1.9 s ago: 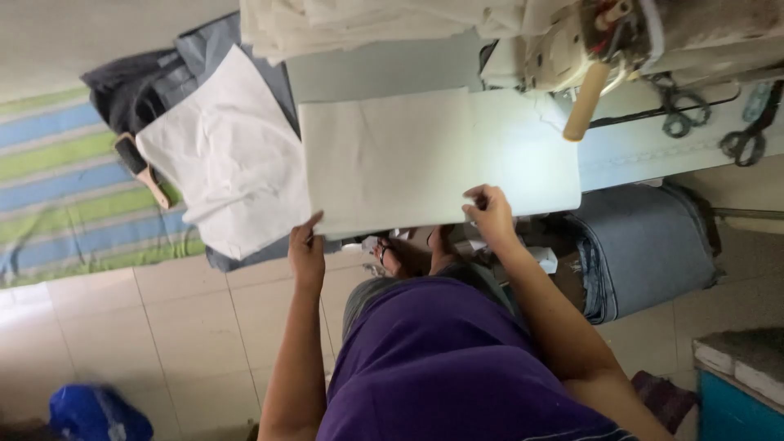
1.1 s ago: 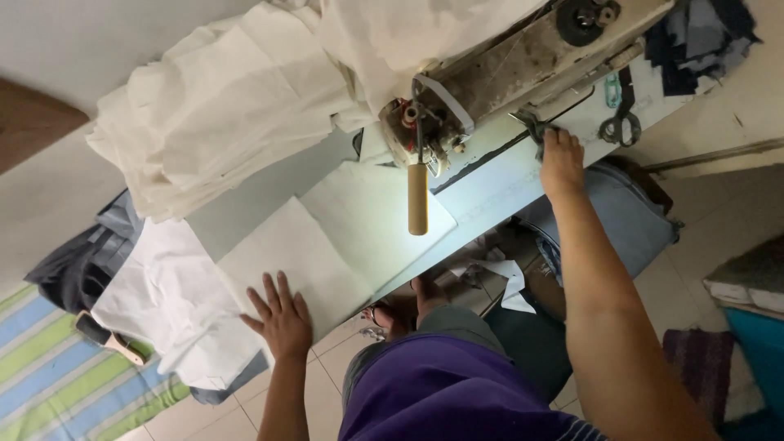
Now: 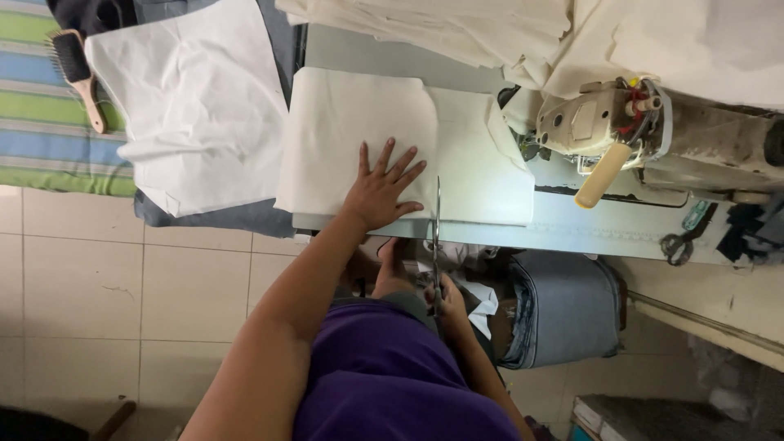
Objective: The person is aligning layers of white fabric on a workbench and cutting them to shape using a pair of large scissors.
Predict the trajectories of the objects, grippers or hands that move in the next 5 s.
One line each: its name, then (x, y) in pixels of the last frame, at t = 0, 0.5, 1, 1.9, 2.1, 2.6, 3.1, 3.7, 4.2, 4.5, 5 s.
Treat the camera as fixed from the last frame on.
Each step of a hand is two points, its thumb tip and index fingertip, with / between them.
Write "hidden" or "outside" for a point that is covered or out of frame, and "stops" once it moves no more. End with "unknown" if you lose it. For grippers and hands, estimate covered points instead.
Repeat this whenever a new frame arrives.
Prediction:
folded white fabric piece: (386, 147) (386, 147) (386, 147) (386, 147) (386, 147) (386, 147) (386, 147) (386, 147) (421, 141) (433, 139) (433, 135)
large metal scissors: (436, 251) (431, 256) (428, 245) (424, 195) (427, 177) (430, 158) (511, 246) (519, 264) (513, 262) (502, 286) (457, 280)
large white fabric offcut: hidden hidden hidden hidden hidden hidden (494, 167) outside (759, 149) stops
left hand: (426, 208)/(425, 163) (425, 206)/(423, 163) (414, 166)/(423, 155) (419, 140)/(422, 110) (420, 141)/(421, 109) (420, 143)/(420, 108) (468, 193)/(480, 143) (711, 28)/outside (443, 187)/(460, 159) (422, 172)/(418, 139) (450, 197)/(469, 217)
right hand: (424, 286)/(430, 292) (412, 291)/(424, 298) (414, 277)/(424, 284) (411, 227)/(426, 239) (419, 205)/(429, 220) (422, 188)/(431, 201) (482, 283)/(502, 298) (485, 296)/(487, 296) (485, 294)/(492, 298) (478, 328)/(490, 331) (440, 328)/(451, 327)

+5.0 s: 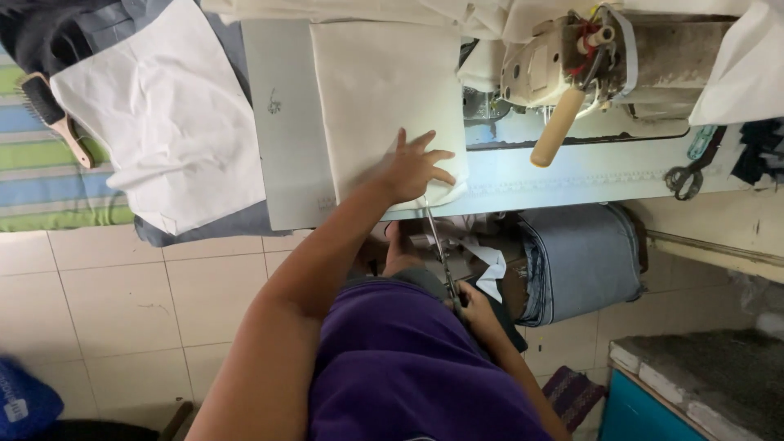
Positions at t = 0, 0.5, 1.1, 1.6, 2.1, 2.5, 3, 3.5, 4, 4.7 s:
folded white fabric piece: (390, 110) (352, 135) stops
large metal scissors: (442, 255) (444, 246) (443, 245) (441, 241) (438, 235) (437, 231) (434, 219) (432, 227) (429, 208) (428, 195)
left hand: (427, 170)/(450, 187) (403, 166)/(408, 136) (407, 167)/(408, 136) (409, 177)/(407, 143) (421, 211)/(405, 152) (421, 216)/(403, 155) (421, 218)/(403, 156) (403, 163)/(396, 131) (409, 170)/(398, 130) (398, 160)/(385, 124)
right hand: (436, 302)/(448, 299) (437, 281)/(445, 290) (432, 284)/(441, 289) (431, 275)/(440, 283) (426, 271)/(436, 278) (425, 265)/(436, 273) (420, 249)/(430, 259) (418, 255)/(428, 263) (416, 241)/(428, 249) (416, 222)/(425, 233)

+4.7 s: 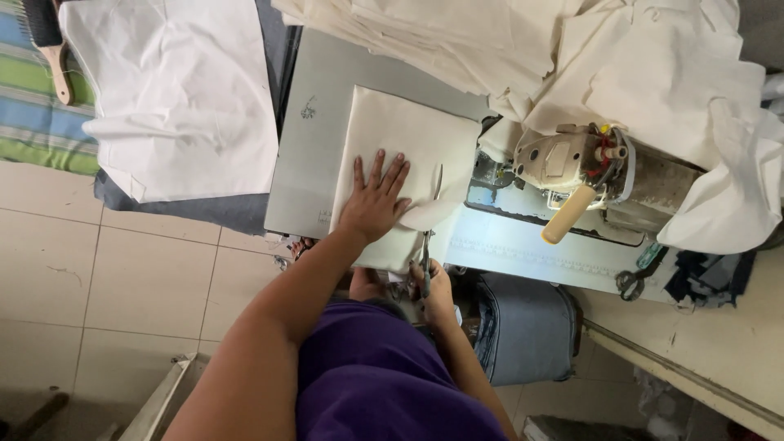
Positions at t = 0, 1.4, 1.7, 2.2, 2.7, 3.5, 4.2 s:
large metal scissors: (428, 240) (429, 230) (428, 233) (429, 218) (433, 201) (438, 177) (448, 285)
narrow white fabric strip: hidden hidden hidden hidden hidden (459, 165) (475, 248)
left hand: (411, 201)/(408, 165) (415, 192)/(412, 158) (419, 162)/(427, 143) (419, 153)/(427, 131) (430, 156)/(429, 121) (430, 157)/(429, 120) (403, 135)/(416, 109)
right hand: (409, 261)/(415, 275) (412, 256)/(419, 265) (407, 265)/(418, 276) (405, 245)/(421, 260) (411, 226)/(424, 243) (422, 198)/(428, 215) (430, 304)/(430, 304)

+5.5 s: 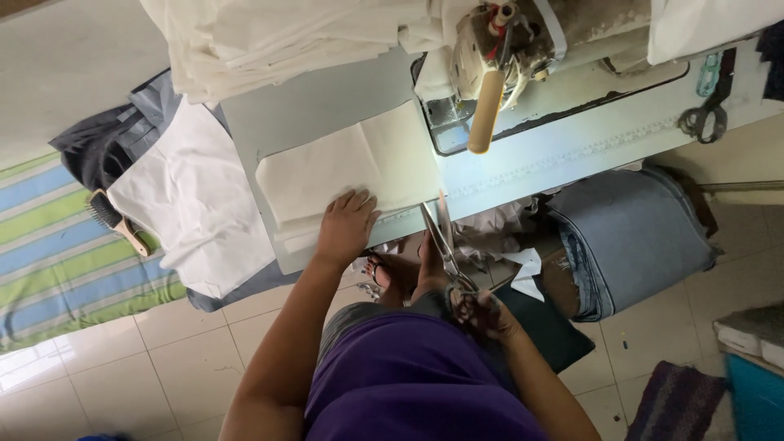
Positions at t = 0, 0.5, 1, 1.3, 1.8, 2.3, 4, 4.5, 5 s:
folded white fabric piece: (349, 172) (352, 180) (352, 179) (351, 182) (353, 191) (357, 203) hidden hidden hidden
large metal scissors: (447, 255) (456, 236) (451, 229) (449, 235) (445, 224) (452, 212) hidden hidden hidden
wrinkled white fabric sheet: (194, 202) (194, 202) (194, 202) (194, 202) (194, 202) (194, 202) (194, 202) (200, 206) (162, 222)
left hand: (378, 214)/(374, 201) (378, 194)/(375, 165) (404, 189)/(400, 158) (406, 196)/(402, 164) (407, 211)/(405, 177) (411, 224)/(413, 193) (271, 258)/(262, 267) (234, 282)/(218, 288) (177, 276)/(162, 270)
right hand: (475, 292)/(455, 290) (499, 263)/(457, 274) (487, 252)/(448, 266) (468, 264)/(454, 275) (463, 251)/(449, 261) (464, 234)/(456, 244) (412, 181)/(409, 170) unknown

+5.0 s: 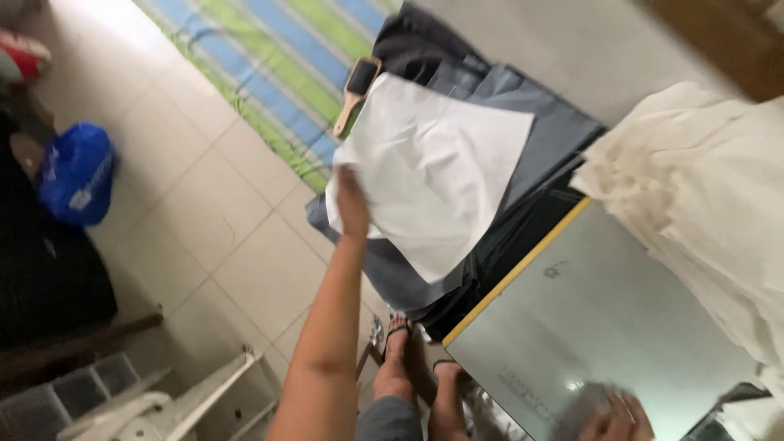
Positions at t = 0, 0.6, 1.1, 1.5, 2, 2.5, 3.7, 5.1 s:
wrinkled white fabric sheet: (429, 172) (667, 413) outside (589, 388) (587, 424) outside (615, 416) (617, 432)
left hand: (357, 190)/(358, 174) (452, 232)/(477, 219) (430, 218)/(463, 228) (391, 293)/(436, 302) (496, 276)/(492, 267) (536, 293)/(522, 284) (550, 261)/(536, 256) (577, 387)/(608, 372)
right hand: (589, 394)/(605, 388) outside outside outside outside outside outside outside

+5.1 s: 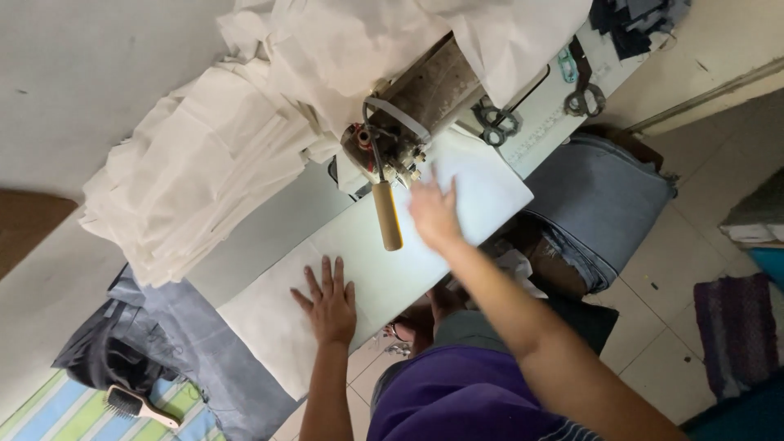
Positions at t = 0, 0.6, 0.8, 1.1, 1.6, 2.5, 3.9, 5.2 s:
wrinkled white fabric sheet: (374, 263) (410, 223) (414, 218) (408, 227) (408, 227) (397, 242) (357, 273) (365, 249)
left hand: (349, 283)/(338, 257) (304, 308)/(282, 290) (242, 328)/(224, 322) (280, 259)/(255, 240) (242, 283)/(230, 273) (251, 285)/(243, 275) (266, 313)/(252, 298) (393, 342)/(389, 334)
right hand: (409, 206)/(403, 182) (452, 188)/(449, 162) (444, 190)/(444, 168) (389, 271)/(371, 256) (399, 268)/(379, 254) (391, 250)/(380, 229) (349, 254)/(326, 266) (399, 279)/(397, 275)

